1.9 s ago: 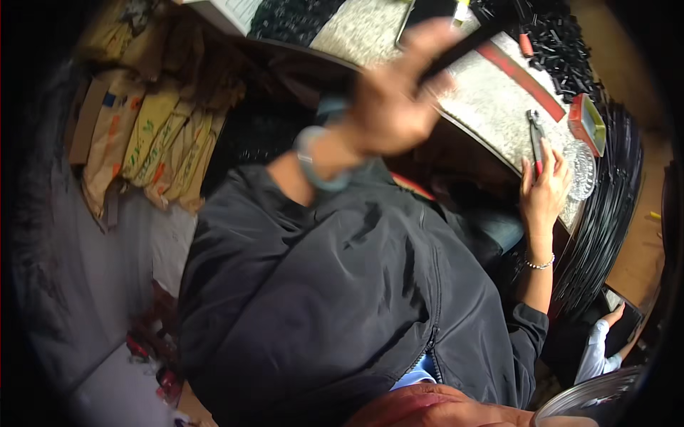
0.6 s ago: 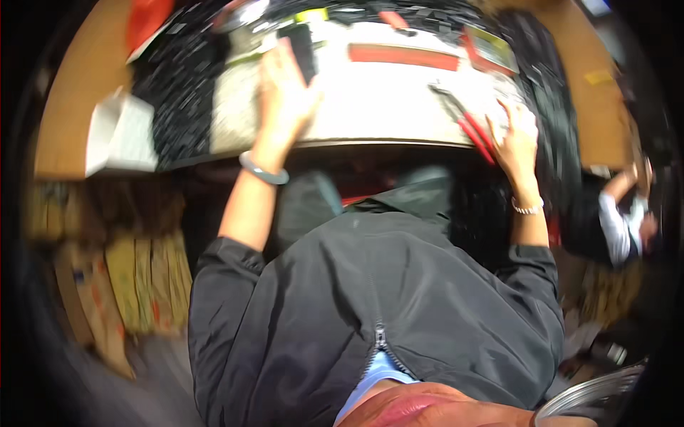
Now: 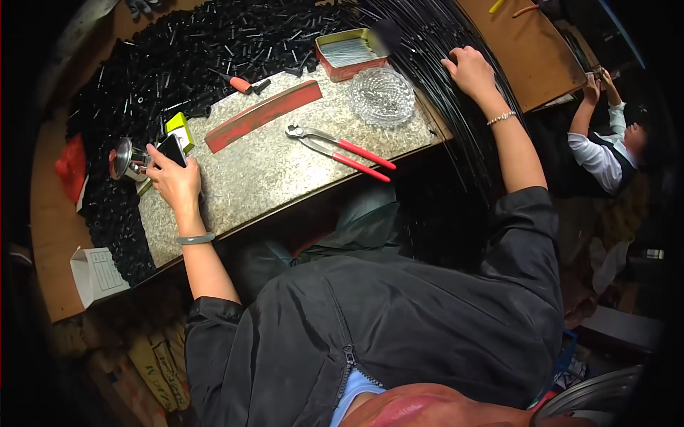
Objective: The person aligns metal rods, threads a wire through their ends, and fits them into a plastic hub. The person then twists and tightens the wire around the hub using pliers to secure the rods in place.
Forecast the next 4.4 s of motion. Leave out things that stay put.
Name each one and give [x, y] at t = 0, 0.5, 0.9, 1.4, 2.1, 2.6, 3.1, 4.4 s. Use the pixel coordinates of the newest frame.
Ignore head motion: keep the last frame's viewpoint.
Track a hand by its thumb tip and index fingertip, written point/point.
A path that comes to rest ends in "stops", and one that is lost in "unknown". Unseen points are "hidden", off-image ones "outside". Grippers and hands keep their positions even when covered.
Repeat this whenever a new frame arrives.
black smartphone: [171, 154] [176, 176] stops
bundle of black metal rods: hidden hidden hidden hidden outside [238, 11] [194, 98] [206, 128]
left hand: [186, 157]/[147, 146] [100, 376]/[80, 285] unknown
right hand: [445, 61]/[454, 56] [450, 50]/[460, 47] [465, 46]/[474, 44] [482, 46]/[490, 45] [503, 4]/[516, 11] [336, 63]/[345, 49] [335, 164]/[304, 166] [309, 174]/[297, 167]

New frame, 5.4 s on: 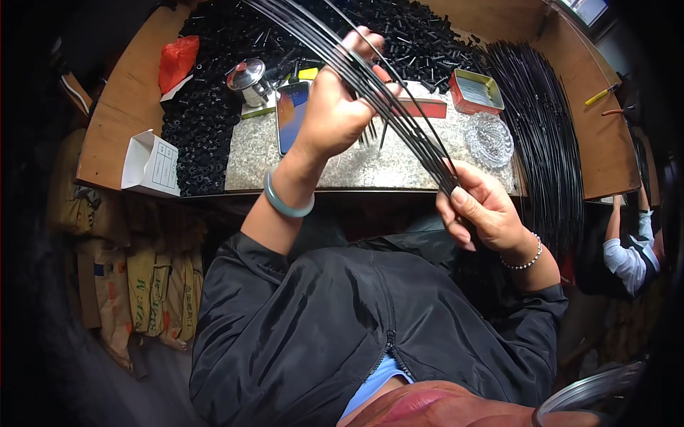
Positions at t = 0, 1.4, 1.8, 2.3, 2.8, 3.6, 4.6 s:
bundle of black metal rods: [372, 88] [377, 146] [386, 179] [387, 191] stops
thin silver wire: hidden hidden hidden hidden [466, 70] [396, 97] [386, 93]
left hand: [397, 91]/[367, 40] [399, 173]/[409, 164] [390, 202]/[421, 193] [390, 197]/[423, 197] [387, 195]/[426, 197] [392, 199]/[427, 194] [389, 202]/[426, 195]
right hand: [456, 186]/[432, 162] [401, 205]/[399, 202] [439, 213]/[440, 209] [471, 88]/[473, 84] [467, 79]/[469, 76] [403, 94]/[403, 90] [397, 92]/[395, 87]

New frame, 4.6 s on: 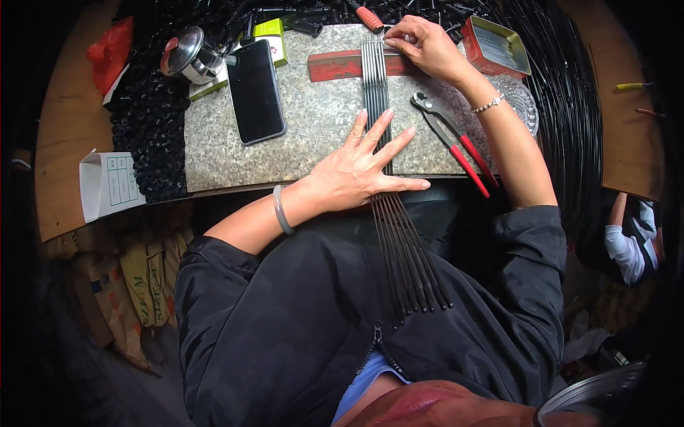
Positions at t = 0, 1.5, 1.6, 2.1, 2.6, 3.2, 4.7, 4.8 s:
bundle of black metal rods: [385, 171] [382, 169] [380, 174] [377, 174] [384, 170] [385, 171] [378, 156] [381, 152]
thin silver wire: [376, 43] [400, 52] [387, 51] [374, 52] [382, 50] [381, 52] hidden hidden
thin silver wire: hidden hidden hidden [444, 7] [384, 39] [374, 42] hidden hidden
left hand: [383, 185]/[429, 183] [391, 187]/[426, 178] [390, 186]/[428, 177] [388, 179]/[428, 177] [388, 180]/[431, 177] [384, 187]/[432, 176] [388, 205]/[425, 173] [400, 220]/[429, 173]
right hand: [391, 41]/[389, 35] [487, 49]/[489, 46] [488, 44]/[488, 40] [464, 18]/[464, 16] [391, 37]/[395, 39] [385, 37]/[387, 36] [483, 43]/[485, 39] [481, 46]/[483, 41]

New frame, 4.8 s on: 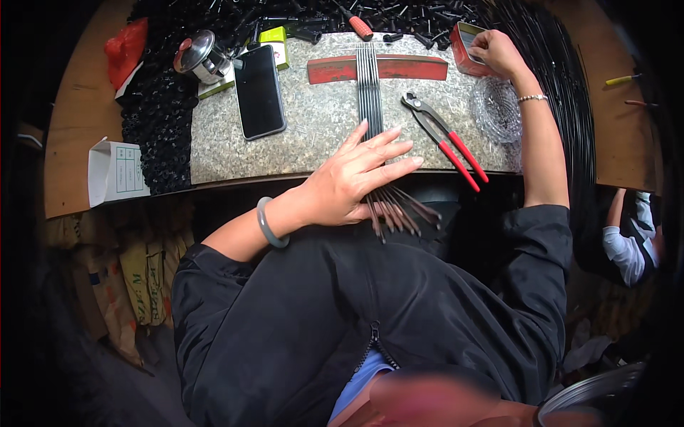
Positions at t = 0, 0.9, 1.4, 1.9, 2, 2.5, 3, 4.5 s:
bundle of black metal rods: [373, 144] [387, 178] [381, 179] [380, 173] [382, 171] [382, 169] [381, 170] [375, 148]
thin silver wire: hidden [451, 212] [451, 228] [446, 229] [448, 226] [451, 222] [449, 222] [428, 189]
left hand: [392, 209]/[418, 163] [423, 214]/[455, 183] [408, 229]/[433, 188] [406, 223]/[427, 195] [409, 222]/[426, 197] [411, 214]/[424, 195] [410, 215]/[422, 196] [379, 210]/[419, 158]
right hand: [471, 52]/[473, 47] [476, 222]/[482, 218] [472, 231]/[476, 228] [463, 233]/[474, 228] [465, 232]/[475, 227] [476, 222]/[481, 222] [470, 227]/[477, 223] [409, 256]/[450, 195]

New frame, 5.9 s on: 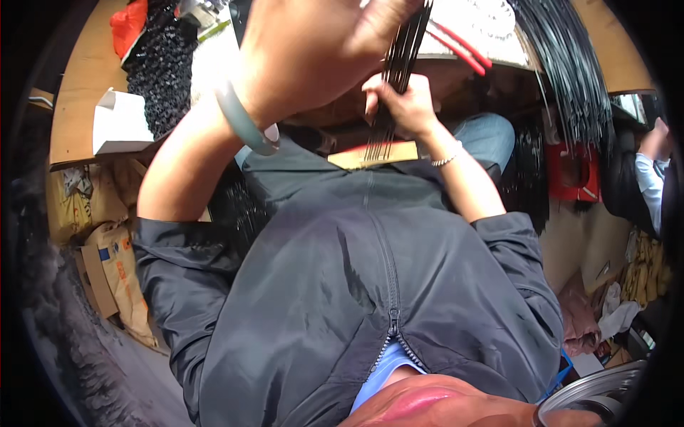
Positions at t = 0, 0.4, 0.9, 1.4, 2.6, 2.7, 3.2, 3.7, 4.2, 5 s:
bundle of black metal rods: [397, 69] [385, 91] [392, 126] [398, 116] [380, 166] [380, 166] [379, 161] [382, 162] stops
thin silver wire: hidden hidden [418, 60] hidden [387, 66] [387, 65] [376, 62] [379, 62] [379, 62] [386, 63]
thin silver wire: hidden hidden [415, 55] hidden [387, 56] stops
short black plastic hub: hidden hidden hidden hidden [332, 43] [335, 43] [347, 43] [350, 45] [352, 47] [358, 49]
long black plastic runner hub: hidden hidden hidden hidden [298, 42] [298, 41] [304, 45] [309, 48] [307, 54] [294, 62]
left hand: outside outside outside outside [323, 40]/[339, 43] [326, 41]/[341, 43] [338, 43]/[355, 32] [342, 44]/[360, 38] [343, 46]/[362, 42] [331, 53]/[352, 47]
right hand: [370, 84]/[365, 91] [387, 74]/[365, 83] [399, 60]/[377, 85] [407, 51]/[386, 75] [379, 83]/[373, 92] [378, 83]/[371, 91] [373, 77]/[357, 81] [371, 79]/[355, 85] [370, 78]/[355, 84] [367, 84]/[355, 85]

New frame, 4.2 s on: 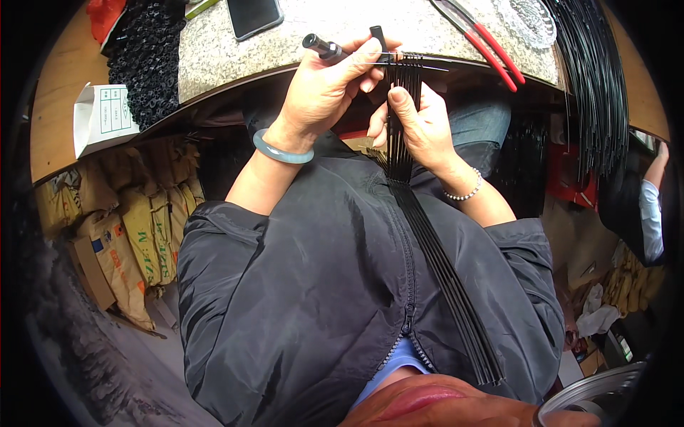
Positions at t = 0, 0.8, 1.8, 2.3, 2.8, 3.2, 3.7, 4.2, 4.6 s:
thin silver wire: [409, 66] [416, 69] [414, 67] [406, 66] [416, 66] [422, 72] [416, 70] stops
short black plastic hub: [379, 45] [387, 49] [392, 51] [394, 51] [391, 50] [390, 52] [392, 53] [386, 55] [387, 58]
long black plastic runner hub: [323, 48] [307, 57] [327, 62] [334, 59] [329, 58] [330, 64] [334, 57] [322, 67] [323, 67]
left hand: [369, 44]/[391, 39] [355, 54]/[378, 43] [386, 72]/[393, 47] [382, 72]/[390, 61] [384, 70]/[387, 60] [380, 74]/[386, 63] stops
right hand: [397, 87]/[376, 86] [392, 93]/[376, 87] [409, 88]/[375, 92] [420, 79]/[376, 105] [410, 86]/[377, 88] [406, 91]/[376, 82] [414, 89]/[375, 112] [409, 89]/[371, 111] [411, 86]/[368, 117]

